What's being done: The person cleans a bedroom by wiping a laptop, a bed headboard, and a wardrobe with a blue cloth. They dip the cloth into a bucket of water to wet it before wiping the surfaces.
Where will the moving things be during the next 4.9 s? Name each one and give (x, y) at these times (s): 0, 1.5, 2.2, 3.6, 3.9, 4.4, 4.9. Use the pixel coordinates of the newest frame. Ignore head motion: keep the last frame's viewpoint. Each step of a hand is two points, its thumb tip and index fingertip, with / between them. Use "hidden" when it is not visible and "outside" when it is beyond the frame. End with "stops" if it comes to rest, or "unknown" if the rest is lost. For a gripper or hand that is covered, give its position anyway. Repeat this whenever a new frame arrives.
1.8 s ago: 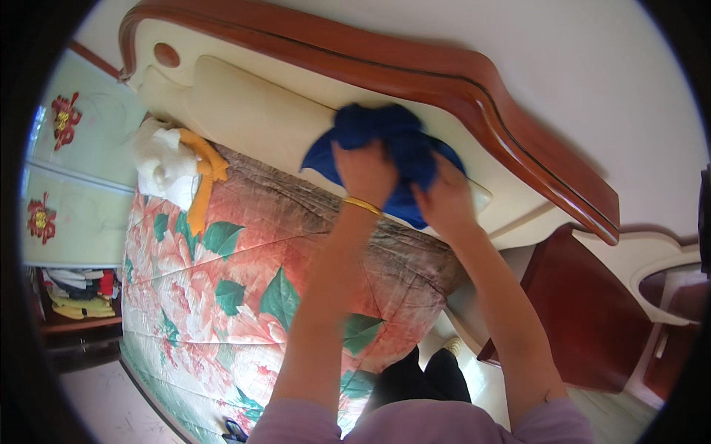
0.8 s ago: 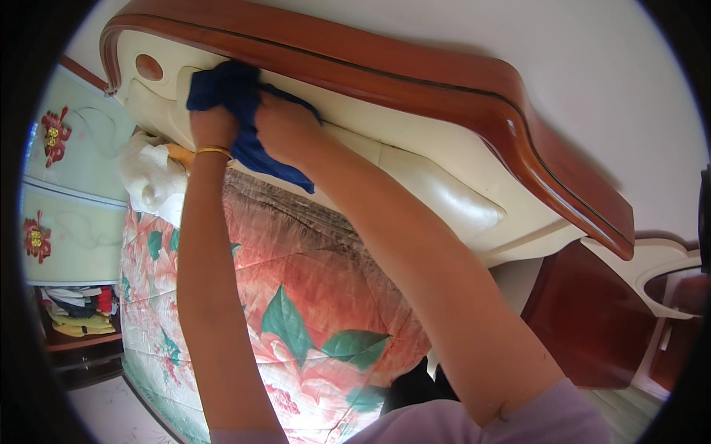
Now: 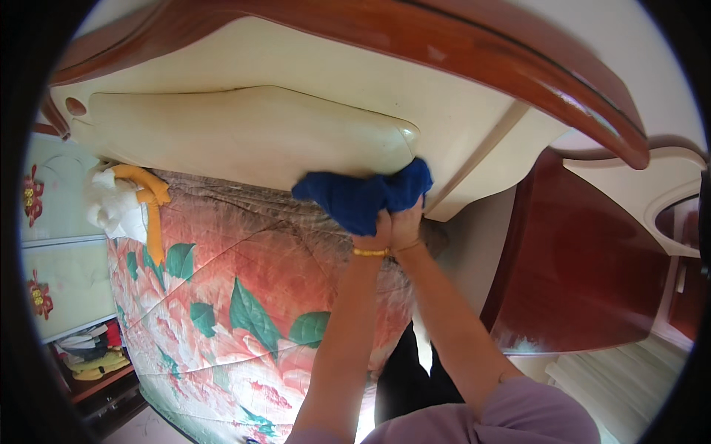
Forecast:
blue cloth: (364, 194) (369, 256) (374, 258) (393, 227) (402, 224) (408, 223) (419, 236)
left hand: (382, 197)/(372, 181) (349, 274)/(359, 262) (356, 275)/(365, 268) (370, 231)/(361, 218) (383, 197)/(378, 180) (394, 186)/(391, 157) (430, 174)/(420, 143)
right hand: (373, 202)/(381, 177) (405, 198)/(407, 186) (403, 184)/(399, 188) (412, 146)/(420, 146) (417, 146)/(422, 144) (423, 143)/(430, 145) (438, 154)/(445, 154)

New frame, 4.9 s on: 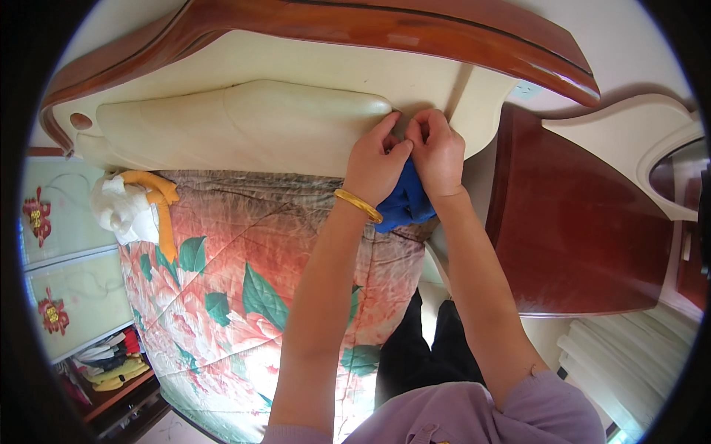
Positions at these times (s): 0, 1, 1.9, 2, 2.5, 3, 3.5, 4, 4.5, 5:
blue cloth: (405, 200) (403, 246) (187, 103) (193, 105) (368, 105) (369, 226) (290, 121) (250, 121) (232, 123) (395, 171)
left hand: (408, 143)/(398, 118) (387, 232)/(386, 220) (216, 113)/(210, 115) (214, 113)/(210, 114) (365, 131)/(359, 118) (358, 235)/(356, 219) (293, 158)/(268, 132) (273, 149)/(247, 126) (252, 138)/(219, 122) (394, 192)/(379, 157)
right hand: (414, 125)/(420, 124) (405, 118)/(410, 119) (194, 110)/(186, 102) (212, 107)/(204, 97) (397, 137)/(404, 111) (392, 225)/(398, 210) (301, 116)/(278, 81) (255, 106)/(241, 91) (223, 105)/(217, 93) (415, 135)/(422, 131)

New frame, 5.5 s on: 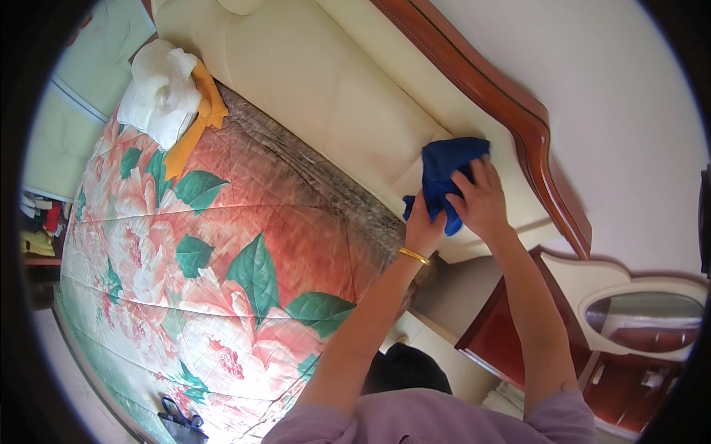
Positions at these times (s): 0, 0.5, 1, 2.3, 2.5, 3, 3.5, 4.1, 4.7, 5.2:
blue cloth: (444, 175) (330, 117) (428, 212) (485, 246) (437, 248) (429, 249) (345, 183) (331, 100) (367, 98) (390, 211)
left hand: (442, 215)/(428, 190) (366, 155)/(352, 146) (458, 248)/(446, 231) (451, 254)/(454, 247) (410, 258)/(410, 253) (425, 262)/(426, 245) (341, 205)/(334, 184) (351, 143)/(346, 133) (398, 169)/(383, 150) (415, 264)/(411, 257)
right hand: (455, 195)/(457, 174) (336, 117)/(321, 107) (438, 209)/(430, 205) (470, 246)/(501, 245) (425, 249)/(454, 245) (437, 251)/(433, 248) (352, 174)/(339, 172) (356, 98)/(349, 80) (364, 104)/(348, 75) (399, 223)/(399, 221)

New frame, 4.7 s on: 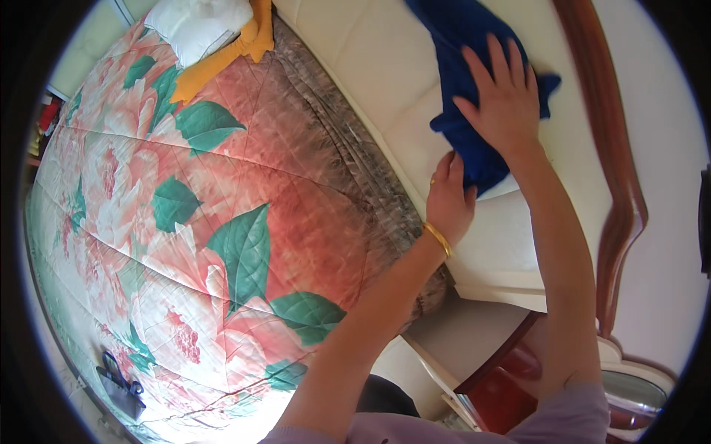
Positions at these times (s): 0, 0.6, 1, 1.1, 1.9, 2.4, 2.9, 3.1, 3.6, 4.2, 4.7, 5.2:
blue cloth: (472, 89) (415, 221) (519, 270) (513, 177) (503, 204) (509, 201) (443, 50) (472, 172) (443, 387) (496, 371) (467, 380) (492, 403)
left hand: (469, 184)/(461, 156) (428, 288)/(424, 278) (490, 316)/(498, 296) (503, 260)/(506, 239) (483, 285)/(485, 266) (495, 274)/(497, 251) (426, 136)/(422, 113) (449, 251)/(448, 228) (421, 419)/(430, 398) (451, 428)/(457, 415) (430, 425)/(430, 414) (419, 426)/(419, 416)
right hand: (467, 95)/(470, 53) (419, 236)/(419, 234) (521, 251)/(522, 248) (524, 152)/(531, 128) (520, 197)/(531, 167) (518, 187)/(532, 149) (444, 46)/(450, 5) (480, 172)/(497, 129) (464, 362)/(466, 348) (500, 360)/(520, 348) (451, 388)/(465, 371) (473, 421)/(491, 408)

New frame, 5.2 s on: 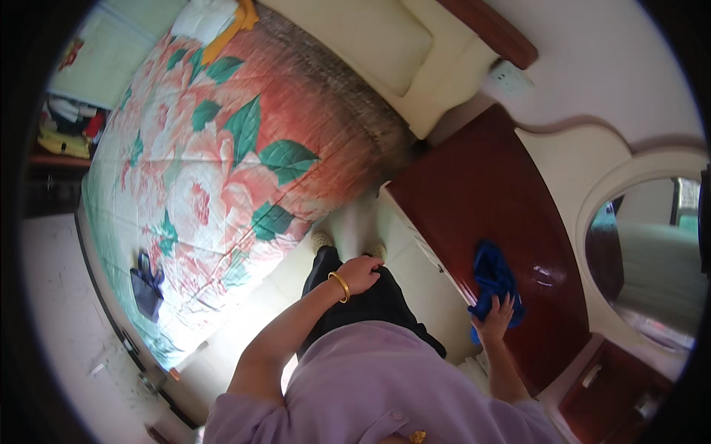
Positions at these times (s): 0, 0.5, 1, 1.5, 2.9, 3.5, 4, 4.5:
blue cloth: (494, 286) (434, 209) (503, 312) (468, 284) (350, 432) outside outside outside
left hand: (378, 274)/(381, 264) (370, 300)/(374, 286) (324, 331)/(325, 318) (325, 364)/(324, 354) (335, 434)/(341, 421) outside outside outside
right hand: (472, 314)/(494, 294) (422, 238)/(427, 207) (505, 322)/(515, 305) (483, 292)/(491, 268) (357, 433)/(340, 429) outside outside unknown

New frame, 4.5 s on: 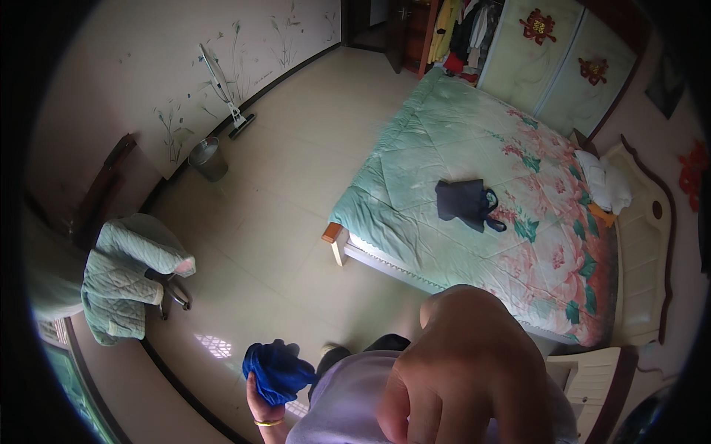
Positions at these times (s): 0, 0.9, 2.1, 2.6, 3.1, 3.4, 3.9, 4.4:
blue cloth: (279, 371) (202, 207) (271, 69) (313, 45) (358, 34) (371, 26) (410, 26) (439, 33)
left hand: (250, 374)/(265, 354) (186, 205)/(196, 202) (262, 62)/(272, 67) (307, 39)/(314, 46) (351, 33)/(354, 36) (360, 27)/(363, 30) (404, 19)/(406, 23) (431, 23)/(437, 25)
right hand: outside (204, 60)/(193, 68) (281, 65)/(280, 66) (318, 47)/(321, 49) (365, 30)/(366, 32) (377, 20)/(379, 22) (422, 34)/(427, 34) (433, 41)/(437, 39)

